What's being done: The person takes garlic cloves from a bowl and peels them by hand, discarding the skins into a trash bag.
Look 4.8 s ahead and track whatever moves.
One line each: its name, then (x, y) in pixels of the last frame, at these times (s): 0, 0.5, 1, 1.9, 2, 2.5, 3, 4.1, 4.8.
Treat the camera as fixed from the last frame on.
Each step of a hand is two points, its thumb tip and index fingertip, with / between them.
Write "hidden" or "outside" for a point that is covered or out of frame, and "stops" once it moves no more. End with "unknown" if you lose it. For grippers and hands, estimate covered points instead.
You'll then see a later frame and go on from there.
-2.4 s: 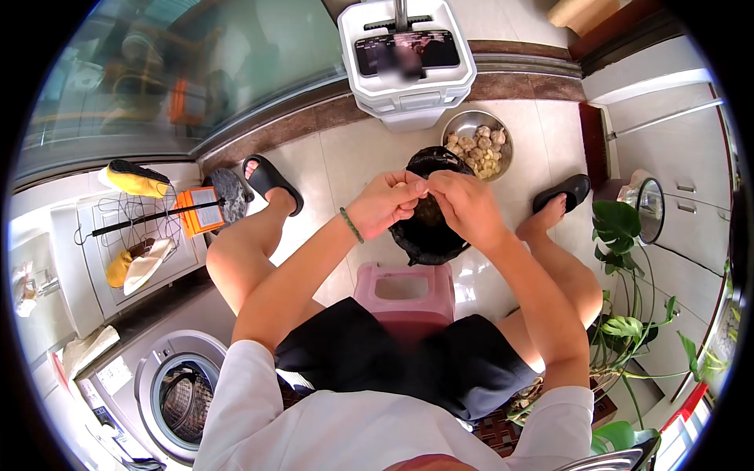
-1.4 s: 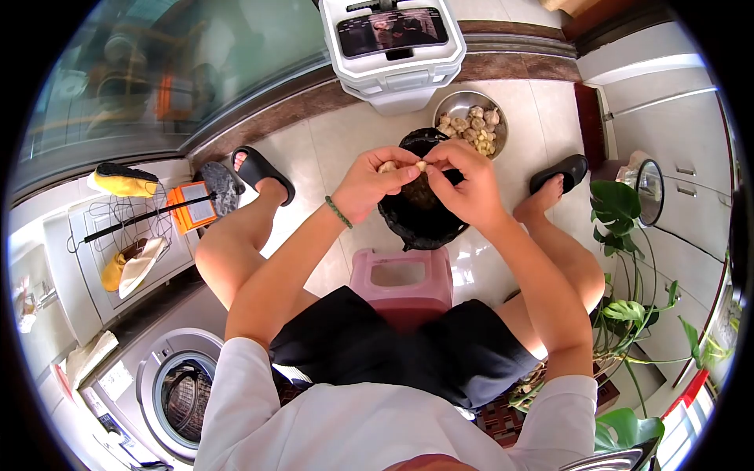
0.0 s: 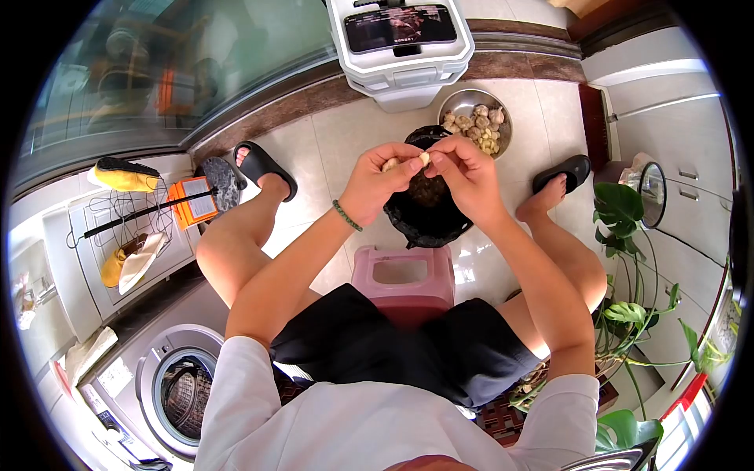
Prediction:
garlic piece with papery skin: (390, 164) (393, 162) (394, 163) (397, 163) (396, 163) (403, 172) (407, 175) hidden hidden
left hand: (417, 162)/(422, 157) (418, 160)/(424, 149) (420, 157)/(426, 152) (419, 156)/(431, 151) (420, 159)/(428, 153) (432, 168)/(436, 161) (433, 168)/(438, 164) (431, 163)/(437, 179) (420, 156)/(423, 172)

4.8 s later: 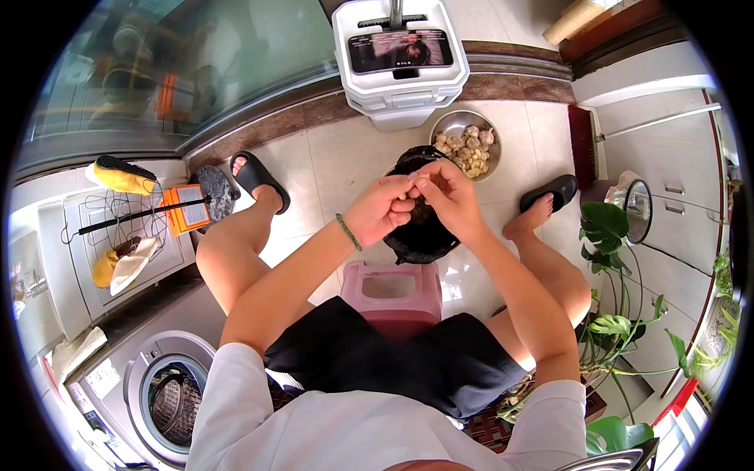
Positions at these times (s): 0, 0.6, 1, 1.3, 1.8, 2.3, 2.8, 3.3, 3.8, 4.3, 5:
left hand: (414, 176)/(416, 191) (417, 176)/(423, 189) (418, 187)/(425, 195) (421, 181)/(427, 182) (425, 186)/(427, 181) (414, 178)/(421, 169) (414, 181)/(419, 170) (418, 178)/(423, 171) (413, 177)/(424, 166) (418, 187)/(425, 169) (423, 192)/(426, 192)
right hand: (422, 175)/(422, 183) (424, 175)/(424, 183) (425, 183)/(424, 189) (427, 176)/(423, 174) (431, 173)/(424, 176) (431, 177)/(426, 160) (428, 182)/(425, 177) (429, 180)/(429, 179) (439, 170)/(442, 171) (425, 196)/(425, 178) (429, 185)/(425, 189)

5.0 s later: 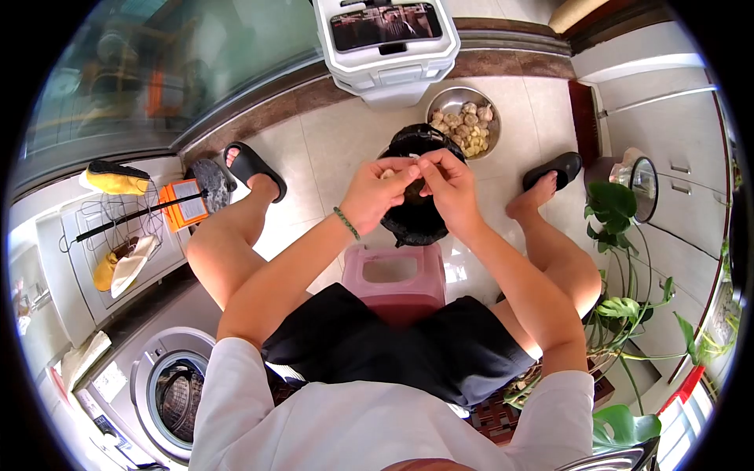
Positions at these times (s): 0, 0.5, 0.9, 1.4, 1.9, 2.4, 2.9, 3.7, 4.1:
garlic piece with papery skin: (388, 174) (387, 181) (379, 174) (383, 177) (396, 177) (429, 175) (423, 174) (417, 179) (414, 182)
left hand: (416, 170)/(420, 170) (416, 177)/(418, 178) (406, 169)/(415, 165) (413, 173)/(411, 177) (400, 160)/(412, 160) (424, 171)/(435, 166) (424, 181)/(431, 165) (427, 185)/(434, 197) (411, 173)/(423, 184)
right hand: (422, 162)/(418, 167) (421, 160)/(415, 175) (422, 165)/(423, 173) (427, 170)/(424, 168) (474, 160)/(467, 162) (433, 189)/(437, 172) (431, 188)/(432, 177) (433, 192)/(438, 188) (585, 234)/(455, 191)

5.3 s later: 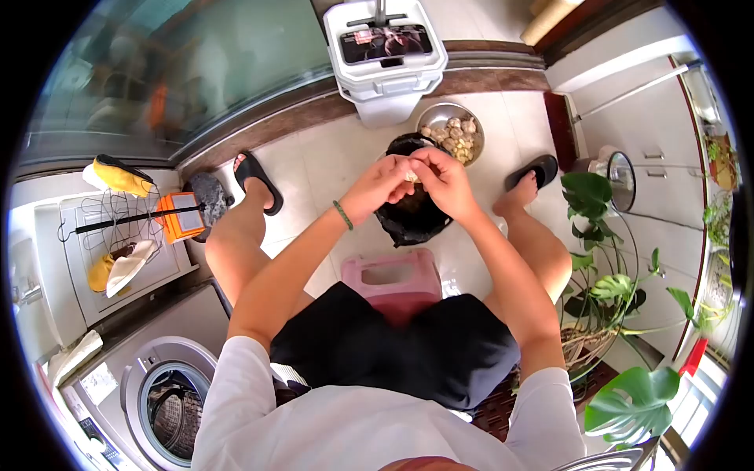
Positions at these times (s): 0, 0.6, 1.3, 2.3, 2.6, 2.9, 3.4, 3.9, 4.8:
garlic piece with papery skin: (411, 177) (390, 166) (381, 173) (404, 161) (408, 166) (406, 160) (405, 163) (405, 162) (394, 148)
left hand: (408, 160)/(416, 174) (384, 155)/(394, 159) (377, 143)/(396, 150) (402, 163)/(405, 162) (408, 171)/(409, 171) (404, 163)/(410, 164) (404, 162)/(408, 162) (399, 161)/(405, 162) (387, 145)/(397, 142)
right hand: (414, 164)/(409, 163) (397, 158)/(399, 160) (392, 165)/(393, 162) (412, 168)/(414, 162) (415, 170)/(418, 169) (416, 166)/(421, 165) (410, 160)/(416, 159) (408, 155)/(407, 162) (417, 171)/(415, 170)

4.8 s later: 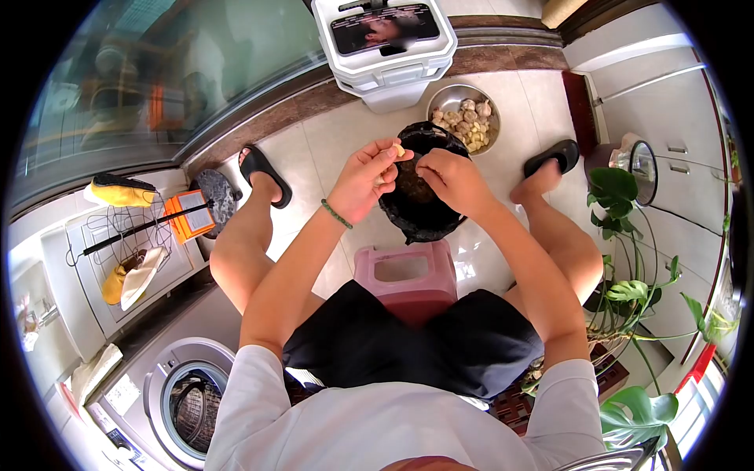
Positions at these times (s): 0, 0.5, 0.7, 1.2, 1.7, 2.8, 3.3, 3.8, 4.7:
garlic piece with papery skin: (399, 151) (410, 161) (413, 165) (413, 160) (415, 161) (419, 168) stops
left hand: (391, 148)/(402, 143) (403, 154)/(411, 156) (406, 159)/(412, 162) (408, 161)/(415, 160) (409, 165)/(414, 157) (411, 175)/(414, 169) stops
right hand: (426, 173)/(424, 171) (427, 170)/(423, 159) (423, 172)/(421, 162) (421, 163)/(419, 158) (420, 167)/(426, 147) (425, 175)/(415, 150) (425, 177)/(413, 150) (426, 168)/(418, 135) (428, 171)/(415, 141)

